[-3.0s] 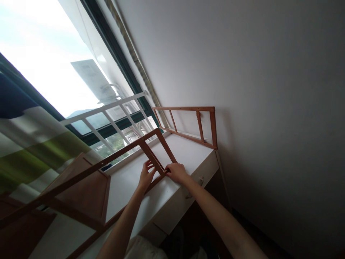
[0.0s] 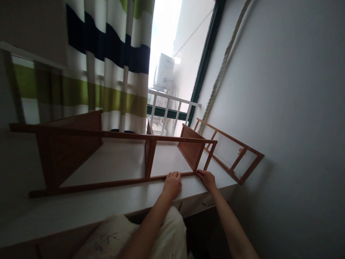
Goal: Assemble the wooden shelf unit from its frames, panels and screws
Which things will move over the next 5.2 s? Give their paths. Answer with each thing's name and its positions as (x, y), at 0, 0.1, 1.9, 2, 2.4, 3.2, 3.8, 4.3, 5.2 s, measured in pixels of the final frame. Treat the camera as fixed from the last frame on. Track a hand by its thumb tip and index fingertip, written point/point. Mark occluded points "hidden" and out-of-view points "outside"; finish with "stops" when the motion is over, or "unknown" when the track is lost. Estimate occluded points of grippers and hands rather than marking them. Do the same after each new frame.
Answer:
partly assembled wooden shelf unit: (150, 154) (151, 155) (151, 154) (150, 154) (151, 155) (150, 154) (147, 157) (137, 158) (138, 156)
left hand: (180, 183)/(181, 173) (179, 183)/(181, 174) (180, 183)/(181, 173) (180, 183)/(181, 173) (180, 183)/(182, 174) (179, 183)/(183, 176) (184, 170)/(185, 167) (199, 165)/(193, 151) (196, 163)/(193, 150)

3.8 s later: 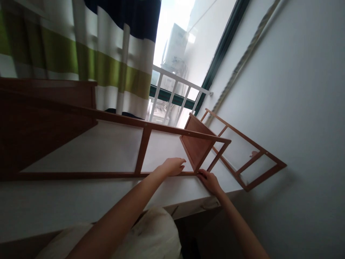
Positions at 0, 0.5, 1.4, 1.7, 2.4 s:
partly assembled wooden shelf unit: (143, 145) (131, 145) (132, 143) (128, 145) (122, 151)
left hand: (185, 167)/(186, 164) (203, 163)/(198, 146) (199, 160)/(198, 144) (196, 154)/(198, 144) (199, 164)/(197, 161)

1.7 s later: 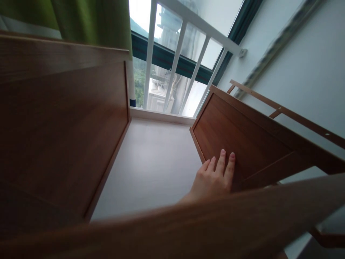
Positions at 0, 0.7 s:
partly assembled wooden shelf unit: (70, 165) (67, 173)
left hand: (228, 176)/(233, 156) (236, 202)/(229, 187)

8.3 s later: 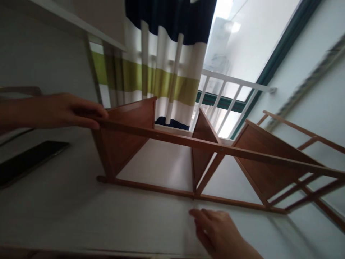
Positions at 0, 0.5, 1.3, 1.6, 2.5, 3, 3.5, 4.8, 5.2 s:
partly assembled wooden shelf unit: (208, 158) (204, 156) (199, 154) (192, 150) (146, 140) (145, 141) (142, 140) (146, 140) (154, 142)
left hand: (103, 127)/(101, 123) (100, 130)/(102, 126) (99, 130)/(105, 125) (97, 130)/(106, 126) (89, 135)/(89, 132) (85, 134)/(105, 121) (85, 135)/(91, 129) (86, 134)/(99, 127) (79, 133)/(99, 124)
right hand: (198, 225)/(188, 215) (83, 214)/(96, 190) (101, 192)/(118, 170) (101, 190)/(118, 165) (106, 191)/(110, 176) (111, 190)/(114, 184) (108, 191)/(109, 193) (106, 190)/(110, 192) (108, 191)/(113, 190)

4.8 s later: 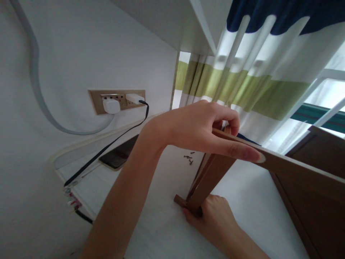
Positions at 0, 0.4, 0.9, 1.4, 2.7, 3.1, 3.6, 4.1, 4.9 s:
partly assembled wooden shelf unit: (313, 183) (330, 191) (334, 194) outside outside outside outside outside outside
left hand: (255, 160)/(236, 143) (231, 151)/(239, 139) (236, 150)/(235, 140) (232, 148)/(238, 102) (193, 189)/(199, 180) (193, 188)/(195, 181) (196, 182)/(200, 177) (178, 153)/(203, 116) (233, 143)/(238, 126)
right hand: (190, 208)/(192, 212) (191, 209)/(194, 209) (189, 210)/(193, 215) (188, 210)/(193, 212) (187, 211)/(188, 204) (186, 211)/(188, 201) (187, 210)/(190, 208) (188, 210)/(191, 211) (187, 210)/(193, 210)

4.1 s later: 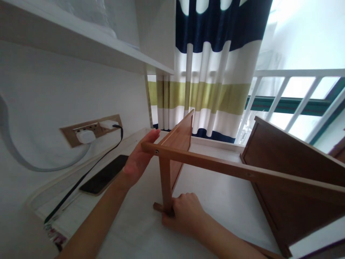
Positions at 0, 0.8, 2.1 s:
partly assembled wooden shelf unit: (287, 184) (290, 185) (308, 192)
left hand: (123, 169)/(154, 133) (159, 153)/(170, 138) (162, 148)/(171, 133)
right hand: (165, 214)/(171, 214) (164, 214)/(173, 214) (159, 223)/(174, 209)

